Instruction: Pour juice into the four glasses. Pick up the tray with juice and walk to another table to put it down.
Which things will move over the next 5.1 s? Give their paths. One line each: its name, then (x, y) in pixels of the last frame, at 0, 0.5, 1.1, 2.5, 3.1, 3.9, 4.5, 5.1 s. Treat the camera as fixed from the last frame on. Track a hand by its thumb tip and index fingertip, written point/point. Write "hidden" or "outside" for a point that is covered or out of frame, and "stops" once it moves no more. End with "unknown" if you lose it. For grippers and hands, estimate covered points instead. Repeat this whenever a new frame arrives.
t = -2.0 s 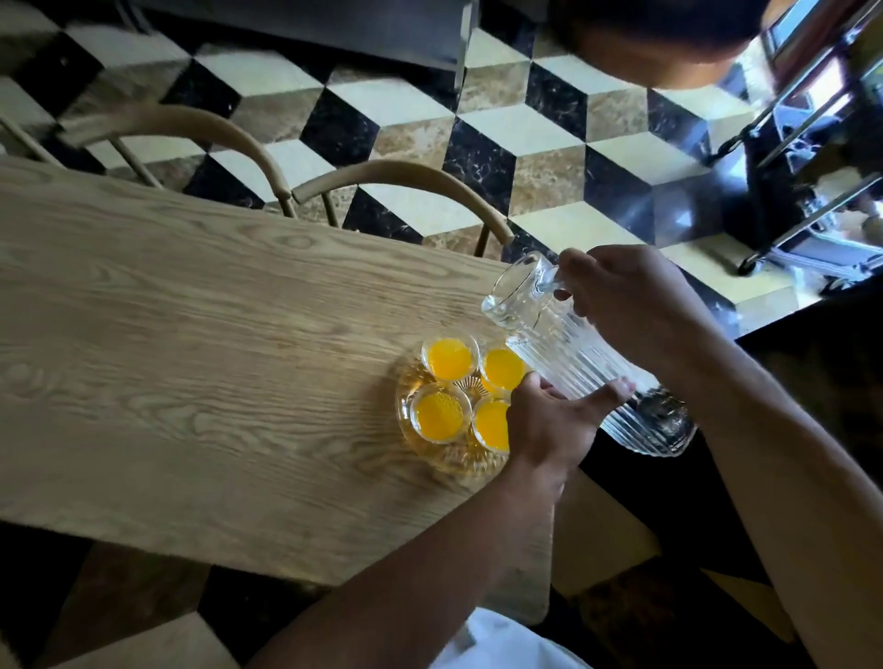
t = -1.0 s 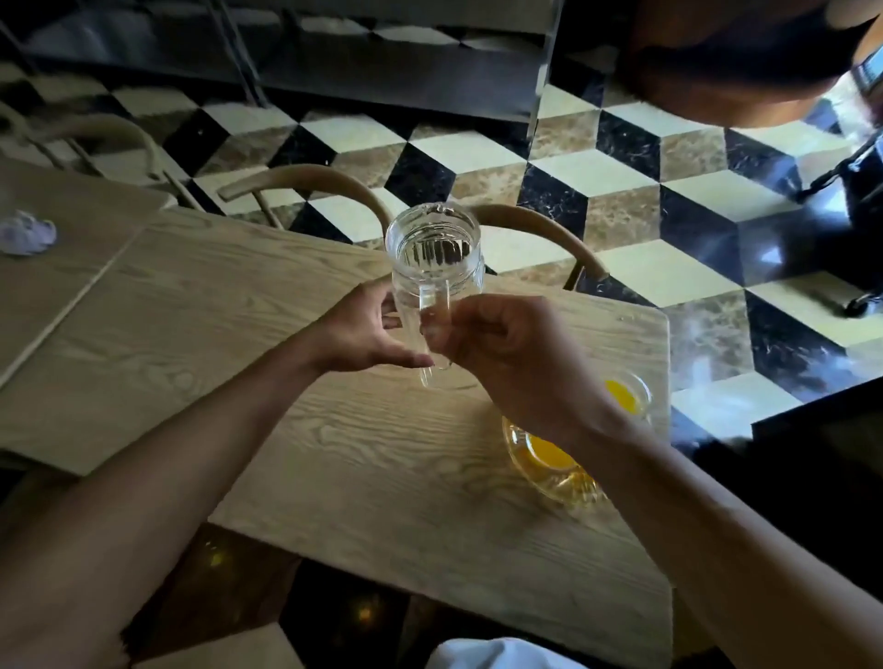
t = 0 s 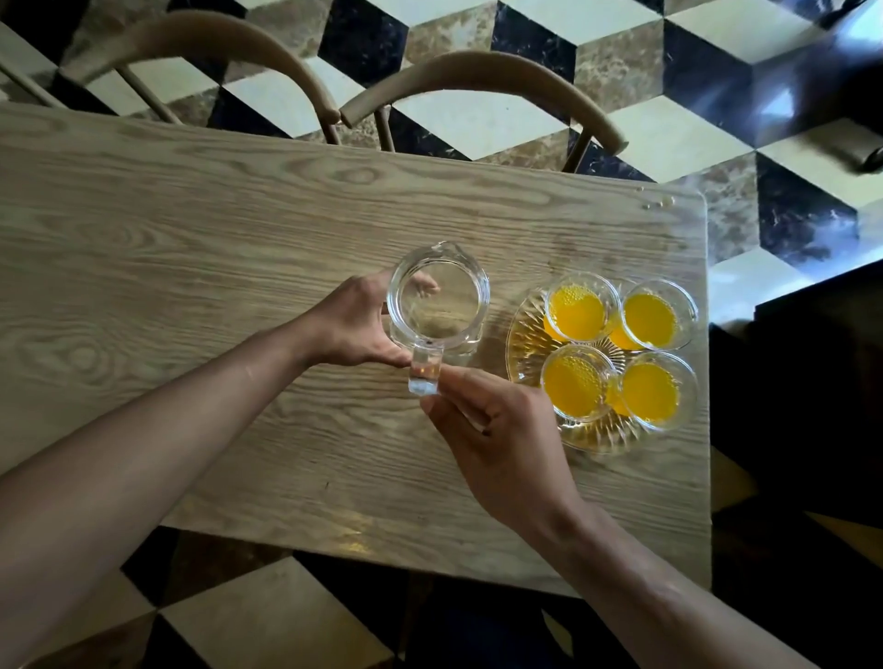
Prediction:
clear ribbed pitcher: (439, 309) (435, 308) (429, 299) (419, 319) stops
left hand: (417, 358)/(427, 287) (414, 362)/(424, 294) (424, 360)/(428, 291) (456, 389)/(458, 341) (508, 413)/(525, 395) (498, 345)/(487, 334) (506, 355)/(515, 349) (504, 376)/(524, 364)
right hand: (437, 394)/(424, 366) (438, 395)/(425, 368) (435, 383)/(421, 355) (787, 409)/(776, 375) (747, 411)/(746, 390) (676, 363)/(672, 365) (677, 367)/(675, 371) (689, 370)/(690, 373)

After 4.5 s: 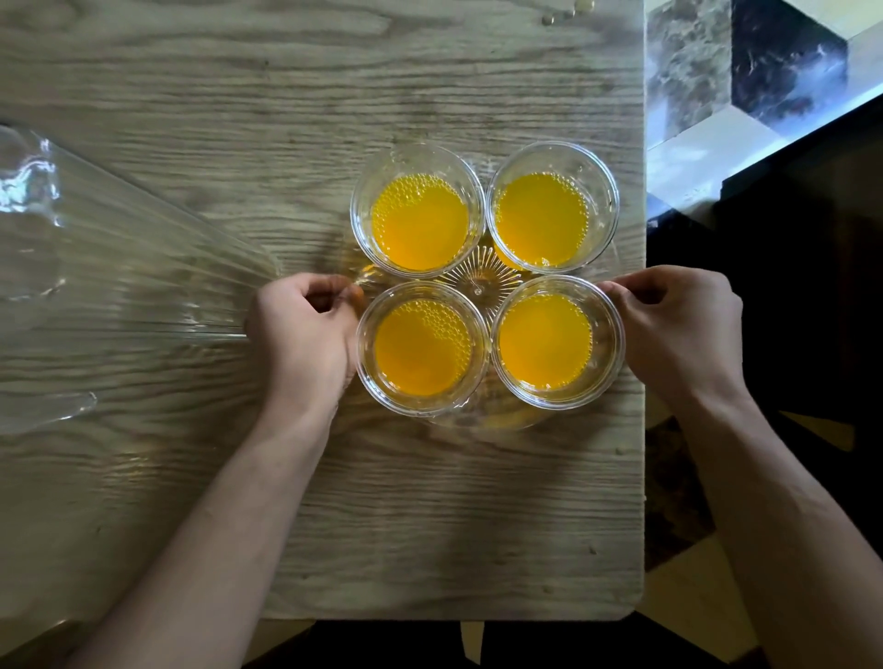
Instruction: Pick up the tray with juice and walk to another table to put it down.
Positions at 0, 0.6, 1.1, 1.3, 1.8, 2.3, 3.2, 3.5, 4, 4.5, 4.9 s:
round clear tray with four juice glasses: (481, 290) (497, 300) (501, 326) (504, 346) (476, 442) outside outside outside outside outside outside
left hand: (358, 294)/(359, 286) (356, 327)/(371, 308) (350, 369)/(367, 350) (349, 392)/(360, 383) (312, 517)/(311, 533) outside outside outside outside outside outside
right hand: (602, 281)/(600, 287) (618, 284)/(621, 286) (635, 305)/(638, 304) (651, 315)/(653, 316) (639, 356)/(634, 361) (501, 501)/(497, 508) outside outside outside outside outside

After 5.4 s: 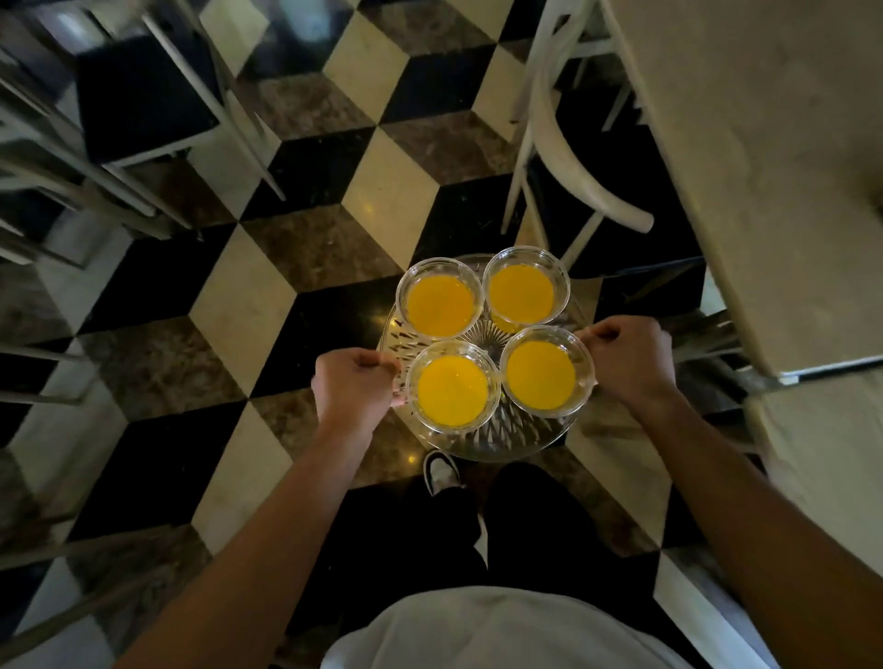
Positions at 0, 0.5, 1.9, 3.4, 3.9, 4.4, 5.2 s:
round clear tray with four juice glasses: (484, 353) (445, 223) outside outside outside outside outside
left hand: (391, 369)/(398, 365) (367, 243)/(367, 235) outside outside outside outside outside
right hand: (587, 341)/(577, 342) (523, 192)/(520, 197) outside outside outside outside outside

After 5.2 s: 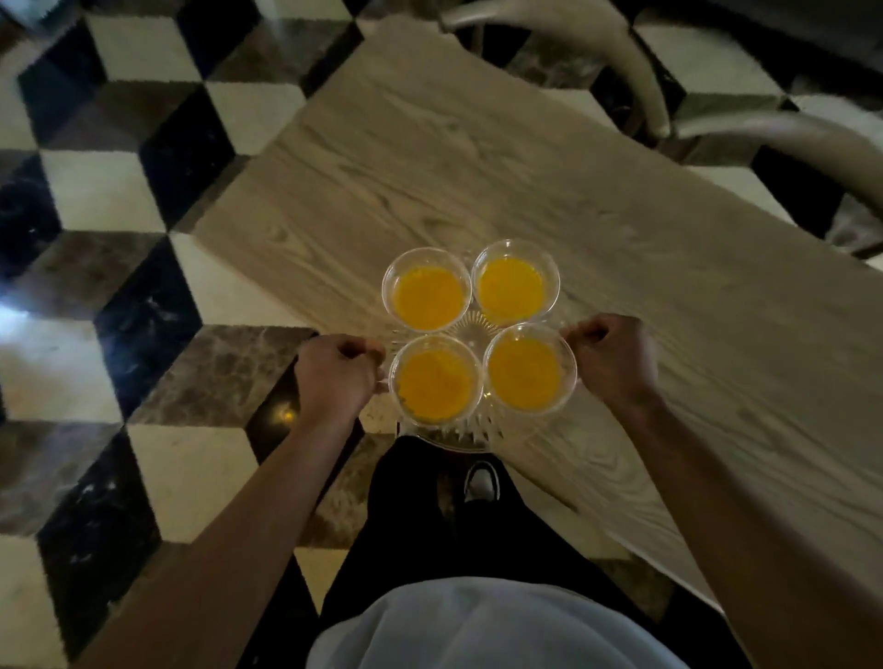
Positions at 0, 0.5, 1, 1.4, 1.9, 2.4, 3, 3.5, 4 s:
round clear tray with four juice glasses: (473, 345) (542, 291) (577, 296) (571, 295) (566, 291) (564, 292) stops
left hand: (374, 352)/(380, 350) (452, 264)/(469, 263) (482, 260)/(510, 258) (494, 253)/(516, 251) (499, 249)/(513, 246) (496, 250)/(512, 247) (487, 250)/(505, 246) (480, 250)/(501, 252) (499, 249)/(500, 247)
right hand: (562, 329)/(565, 341) (629, 331)/(623, 338) (650, 344)/(645, 350) (637, 340)/(632, 347) (634, 332)/(628, 340) (632, 333)/(627, 340) (627, 330)/(622, 338) (626, 330)/(619, 338) (625, 333)/(611, 348)

